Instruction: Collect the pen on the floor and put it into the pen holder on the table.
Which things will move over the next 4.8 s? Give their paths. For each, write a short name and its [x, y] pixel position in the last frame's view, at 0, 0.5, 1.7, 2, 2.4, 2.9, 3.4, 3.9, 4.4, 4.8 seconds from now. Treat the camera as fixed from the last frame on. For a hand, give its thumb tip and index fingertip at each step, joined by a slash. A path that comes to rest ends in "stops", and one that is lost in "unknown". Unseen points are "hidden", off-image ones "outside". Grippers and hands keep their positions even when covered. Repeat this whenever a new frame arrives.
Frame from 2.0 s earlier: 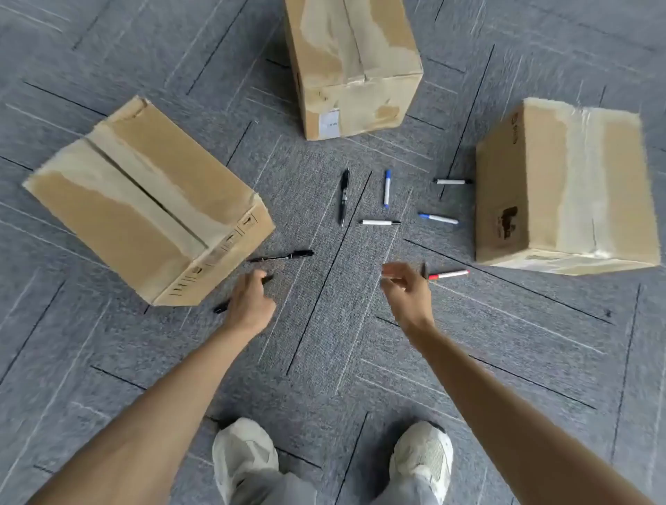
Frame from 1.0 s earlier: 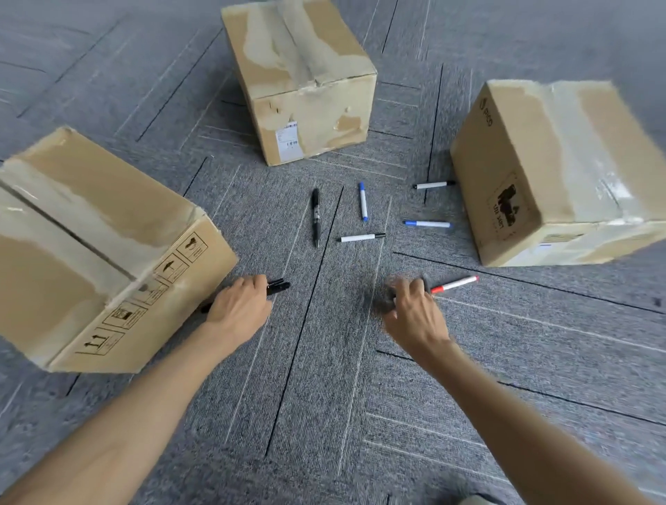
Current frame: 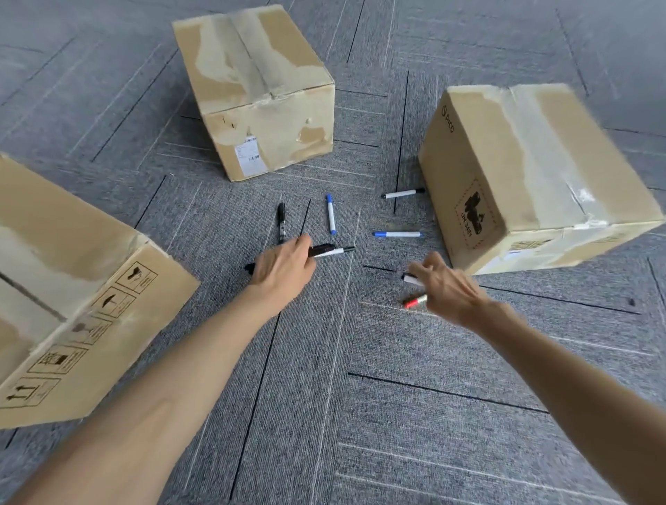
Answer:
bunch of mostly black pens: [297, 256] [320, 254] [282, 226] [297, 212] [318, 199] [336, 211] [282, 282] hidden hidden hidden
bunch of white markers: [419, 291] [407, 272] [389, 194] [387, 201] [399, 205] [401, 217] [424, 291] hidden hidden hidden
left hand: [307, 254]/[304, 246] [329, 251]/[331, 225] [292, 224]/[278, 234] [301, 214]/[286, 207] [322, 198]/[312, 212] [348, 216]/[332, 222] [306, 280]/[302, 296] unknown
right hand: [427, 284]/[410, 277] [416, 270]/[412, 271] [405, 199]/[397, 195] [402, 207]/[392, 200] [378, 193]/[386, 205] [382, 199]/[388, 215] [386, 279]/[407, 281] unknown

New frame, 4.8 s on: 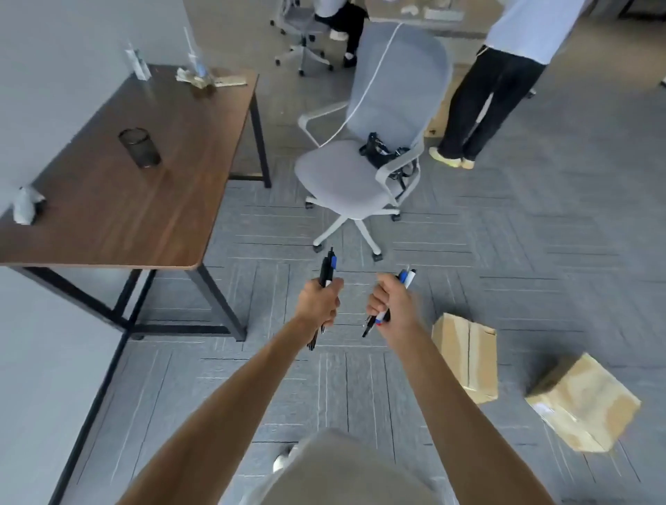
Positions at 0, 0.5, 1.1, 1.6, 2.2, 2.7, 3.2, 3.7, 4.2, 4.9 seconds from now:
bunch of mostly black pens: [325, 286] [179, 257] [127, 171] [92, 142] [98, 122] [101, 126] [104, 117] [117, 111] [126, 126] [134, 140]
bunch of white markers: [391, 299] [237, 235] [182, 151] [154, 128] [143, 109] [143, 130] [142, 147] stops
left hand: [341, 286]/[332, 296] [188, 245]/[176, 256] [135, 153]/[127, 158] [92, 126]/[88, 133] [93, 104]/[93, 110] [98, 107]/[95, 114] [101, 100]/[103, 109] [116, 91]/[117, 104] [127, 106]/[124, 120] [108, 109]/[117, 112]
right hand: [375, 280]/[391, 295] [215, 222]/[231, 227] [167, 132]/[171, 140] [143, 111]/[145, 120] [133, 97]/[136, 103] [126, 123]/[137, 126] [126, 110]/[139, 119] [153, 109]/[160, 120] [164, 118]/[167, 125] [157, 117]/[160, 123]

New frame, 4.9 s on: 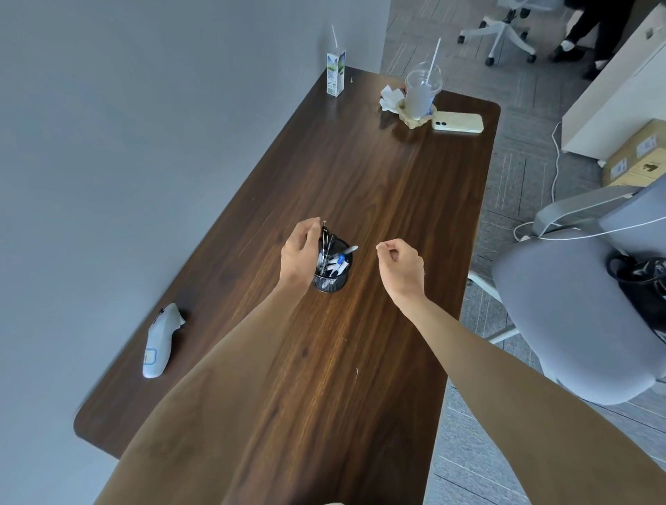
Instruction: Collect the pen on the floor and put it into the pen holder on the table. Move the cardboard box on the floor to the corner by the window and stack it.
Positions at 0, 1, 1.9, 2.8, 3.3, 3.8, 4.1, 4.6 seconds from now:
left hand: [317, 225]/[325, 223] [363, 374]/[381, 369] unknown
right hand: [384, 243]/[381, 246] [432, 378]/[423, 377] unknown

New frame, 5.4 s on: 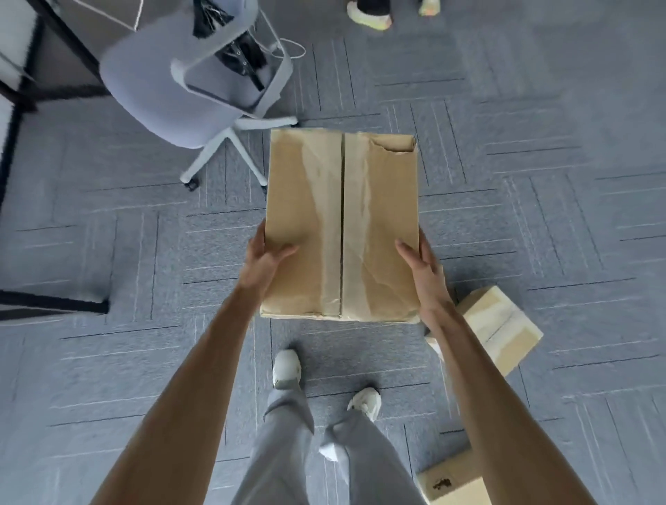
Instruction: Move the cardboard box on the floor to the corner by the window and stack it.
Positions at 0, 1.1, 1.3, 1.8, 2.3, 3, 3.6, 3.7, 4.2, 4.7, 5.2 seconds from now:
cardboard box with torn corner: [341, 226] outside outside outside outside outside outside outside outside outside outside
left hand: [303, 245]/[278, 217] outside outside outside outside outside outside outside outside outside outside
right hand: [395, 239]/[412, 218] outside outside outside outside outside outside outside outside outside outside

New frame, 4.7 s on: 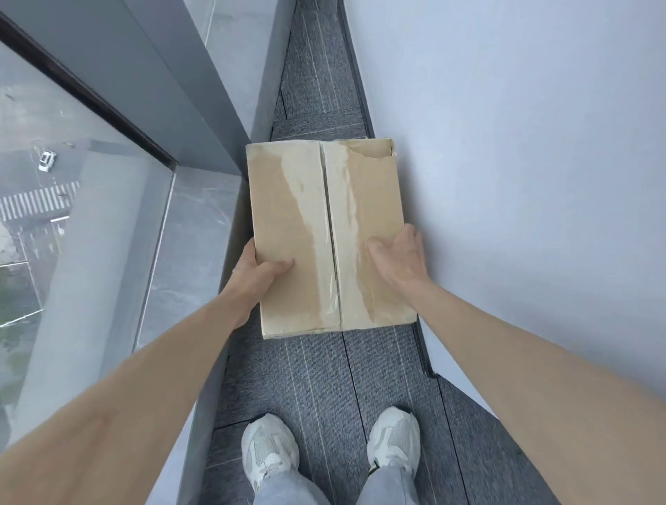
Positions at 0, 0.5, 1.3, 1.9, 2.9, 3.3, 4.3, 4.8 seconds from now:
cardboard box with torn corner: [331, 237] [336, 205] [332, 207] [332, 207] [332, 207] [332, 207] hidden hidden
left hand: [291, 261]/[273, 241] [295, 231]/[271, 210] [303, 238]/[280, 212] [228, 280]/[243, 258] unknown
right hand: [375, 239]/[393, 236] [379, 215]/[394, 201] [380, 213]/[379, 183] [396, 265]/[392, 202] unknown

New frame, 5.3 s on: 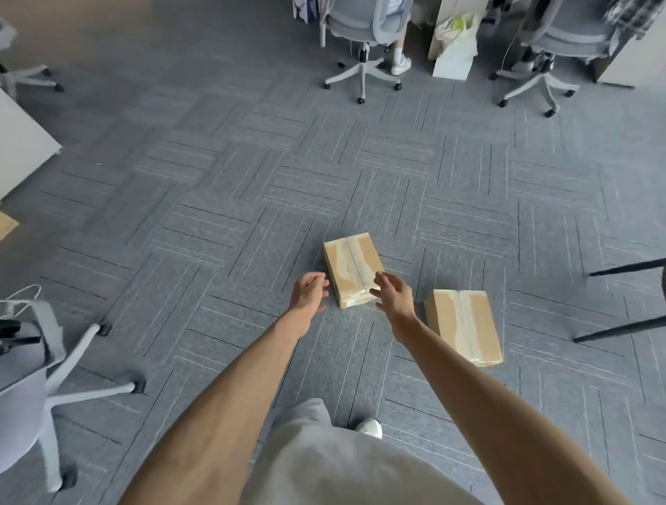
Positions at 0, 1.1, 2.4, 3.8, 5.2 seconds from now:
cardboard box with white label: [354, 270] [354, 270] [359, 228] [158, 276] outside
left hand: [320, 276]/[325, 275] [341, 237]/[331, 241] [345, 223]/[332, 228] [127, 291]/[107, 306] outside
right hand: [376, 274]/[374, 275] [371, 232]/[378, 233] [379, 209]/[380, 215] [169, 242]/[178, 235] outside

